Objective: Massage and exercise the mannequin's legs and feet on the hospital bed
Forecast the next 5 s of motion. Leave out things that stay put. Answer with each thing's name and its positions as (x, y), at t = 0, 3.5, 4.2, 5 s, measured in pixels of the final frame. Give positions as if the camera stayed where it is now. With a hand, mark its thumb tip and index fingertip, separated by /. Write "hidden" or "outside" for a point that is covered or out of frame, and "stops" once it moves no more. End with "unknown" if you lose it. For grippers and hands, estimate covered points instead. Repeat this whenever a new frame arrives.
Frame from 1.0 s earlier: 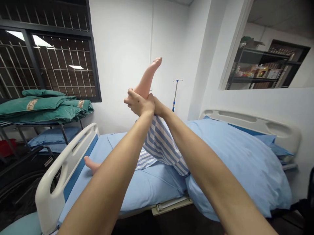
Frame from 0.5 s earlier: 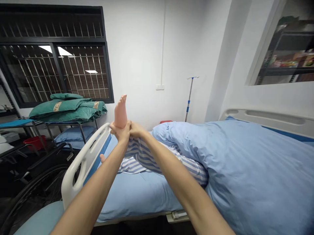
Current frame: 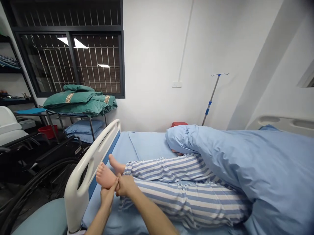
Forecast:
mannequin's left leg in striped pajamas: (172, 201) (174, 205) (176, 207) hidden
mannequin's right leg in striped pajamas: (164, 169) (154, 166) stops
left hand: (117, 179)/(113, 179) (116, 197)/(114, 196) (117, 196)/(114, 195) unknown
right hand: (116, 195)/(118, 179) (117, 189)/(117, 177) (118, 188)/(118, 177) (115, 190)/(118, 177)

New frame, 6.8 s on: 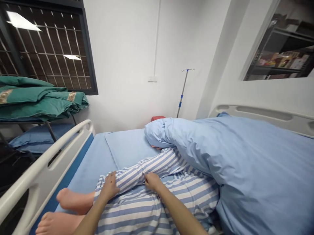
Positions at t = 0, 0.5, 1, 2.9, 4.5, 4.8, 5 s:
mannequin's right leg in striped pajamas: (137, 174) (137, 169) (143, 155) (143, 154) (139, 162) (141, 157) (143, 154)
left hand: (115, 189)/(115, 173) (101, 184)/(105, 173) (108, 176)/(108, 164) unknown
right hand: (147, 182)/(147, 181) (150, 182)/(148, 178) (152, 167)/(151, 159) (168, 160)/(161, 157) (161, 161)/(158, 161) (165, 160)/(160, 160) (168, 159)/(161, 157)

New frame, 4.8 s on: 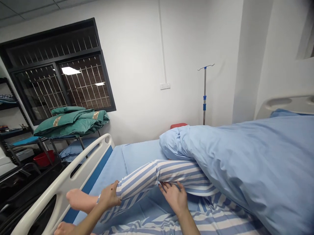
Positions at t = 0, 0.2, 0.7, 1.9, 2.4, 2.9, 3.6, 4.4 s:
mannequin's left leg in striped pajamas: (169, 229) (169, 229) (169, 229) (169, 229) (169, 229) outside outside outside
mannequin's right leg in striped pajamas: (147, 174) (150, 171) (156, 161) (140, 180) (136, 184) (133, 203) stops
left hand: (117, 202)/(119, 183) (125, 202)/(124, 185) (145, 190)/(140, 179) (112, 198)/(115, 186) (108, 203)/(111, 193) outside/(123, 227) outside/(98, 234) outside/(142, 230)
right hand: (177, 181)/(170, 180) (179, 180)/(171, 176) (180, 180)/(173, 172) (177, 182)/(175, 183) (172, 183)/(172, 185) (170, 193)/(174, 191) outside outside

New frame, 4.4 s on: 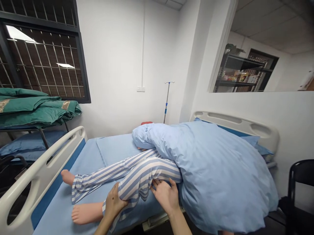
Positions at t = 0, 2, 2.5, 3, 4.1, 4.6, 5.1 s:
mannequin's left leg in striped pajamas: (140, 176) (141, 176) (133, 184) (124, 190) (137, 174) (136, 174) (131, 186)
left hand: (123, 199)/(121, 182) (123, 201)/(122, 189) (105, 205)/(108, 186) (86, 206)/(97, 186) (121, 196)/(122, 185) unknown
right hand: (169, 177)/(160, 175) (169, 174)/(161, 172) (164, 180)/(158, 180) (149, 191)/(147, 192) (164, 170)/(158, 168) (162, 173)/(158, 173) (155, 183)/(153, 184)

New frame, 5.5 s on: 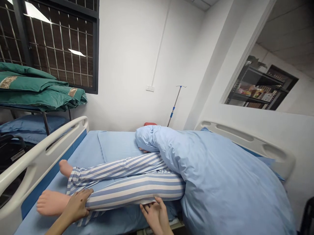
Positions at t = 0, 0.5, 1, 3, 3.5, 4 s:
mannequin's left leg in striped pajamas: (125, 192) (120, 195) (119, 197) (126, 202) stops
left hand: (84, 210)/(94, 192) (72, 209)/(84, 192) (71, 206)/(83, 191) (62, 232)/(79, 203) outside/(80, 226) outside
right hand: (155, 197)/(153, 196) (145, 200)/(144, 201) (143, 200)/(143, 201) (117, 233)/(119, 227) (98, 209)/(97, 206) outside

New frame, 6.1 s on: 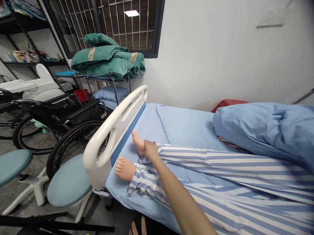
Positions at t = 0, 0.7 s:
right hand: (140, 152)/(144, 145) (155, 154)/(152, 148)

